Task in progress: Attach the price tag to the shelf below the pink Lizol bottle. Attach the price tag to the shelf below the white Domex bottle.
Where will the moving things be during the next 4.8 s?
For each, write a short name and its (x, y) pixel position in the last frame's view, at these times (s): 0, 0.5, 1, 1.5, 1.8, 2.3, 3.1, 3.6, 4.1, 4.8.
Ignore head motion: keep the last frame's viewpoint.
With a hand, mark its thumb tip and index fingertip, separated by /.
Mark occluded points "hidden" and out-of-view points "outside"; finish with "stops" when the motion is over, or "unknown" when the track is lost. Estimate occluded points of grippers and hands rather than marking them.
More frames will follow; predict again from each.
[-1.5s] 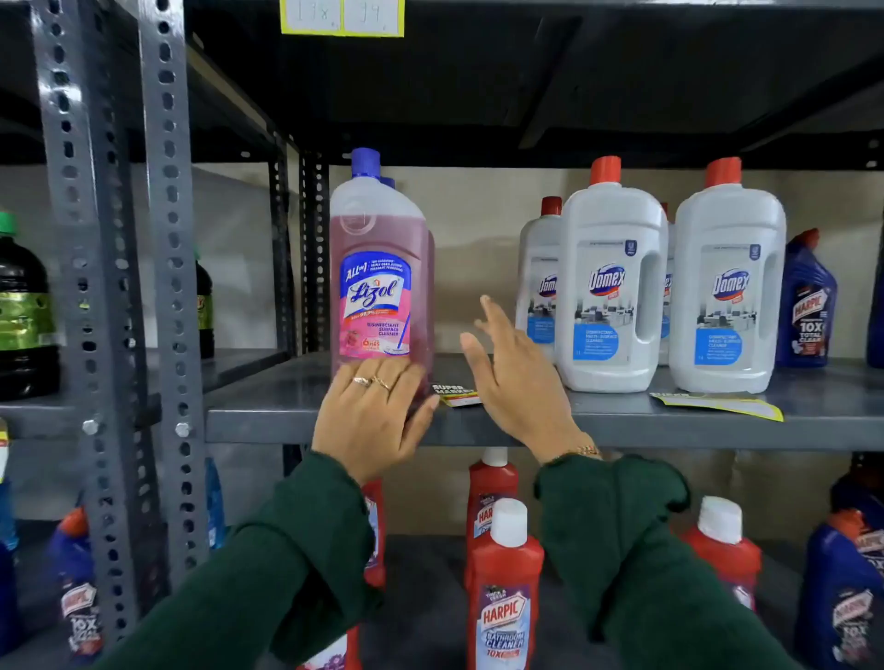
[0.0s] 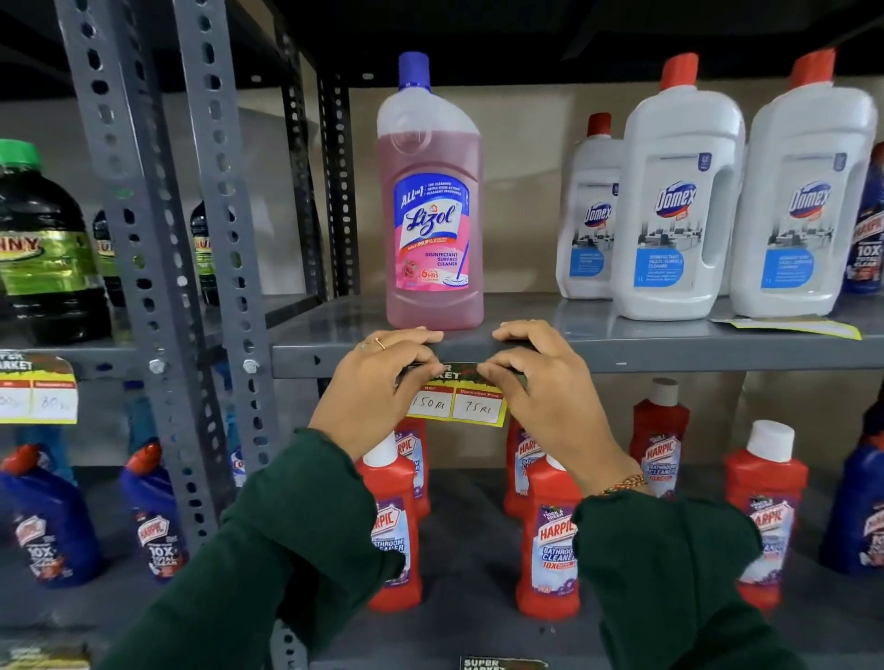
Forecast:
yellow supermarket price tag marked 150/75: (457, 394) (460, 402) (455, 377) (454, 376) (454, 378) (478, 378) stops
yellow supermarket price tag marked 200/160: (787, 326) (787, 326) (787, 326) (787, 326) (787, 326) (787, 326) (791, 339) (786, 375) (774, 384) (763, 373)
left hand: (438, 367)/(433, 369) (442, 364)/(435, 366) (434, 344)/(432, 345) (435, 335)/(441, 336) (431, 330)/(441, 328) (470, 328)/(501, 317) (750, 317)/(729, 280) (765, 346)/(774, 357) (762, 345)/(761, 361) (762, 337)/(739, 332)
right hand: (487, 367)/(491, 367) (481, 365)/(492, 371) (476, 337)/(490, 351) (456, 339)/(513, 307) (492, 331)/(514, 321) (658, 307)/(640, 265) (816, 318)/(810, 299) (820, 351)/(808, 349) (807, 355)/(808, 362) (805, 334)/(831, 312)

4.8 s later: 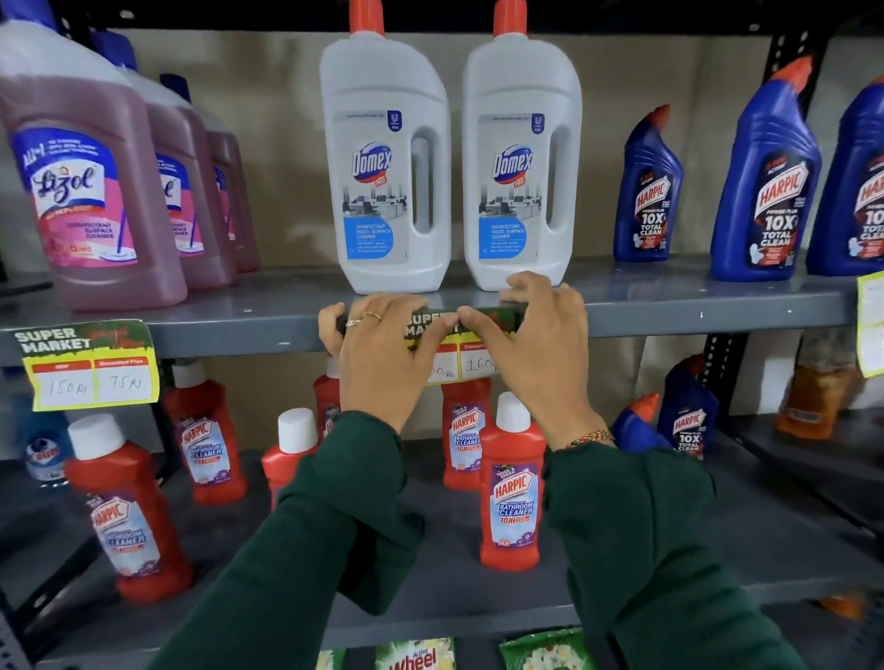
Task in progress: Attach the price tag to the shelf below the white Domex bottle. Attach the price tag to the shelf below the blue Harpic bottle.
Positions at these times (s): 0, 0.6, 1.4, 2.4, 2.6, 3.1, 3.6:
yellow supermarket price tag marked 120/100: (872, 325) (872, 325) outside outside outside outside (883, 324)
left hand: (437, 311)/(422, 306) (377, 296)/(394, 248) (797, 305)/(755, 296) (849, 315)/(823, 326) (848, 302)/(823, 315) (841, 289)/(817, 302) (861, 289)/(804, 287)
right hand: (466, 307)/(508, 282) (533, 320)/(519, 304) (881, 302)/outside outside outside (883, 292)/(883, 292) outside/(882, 267)

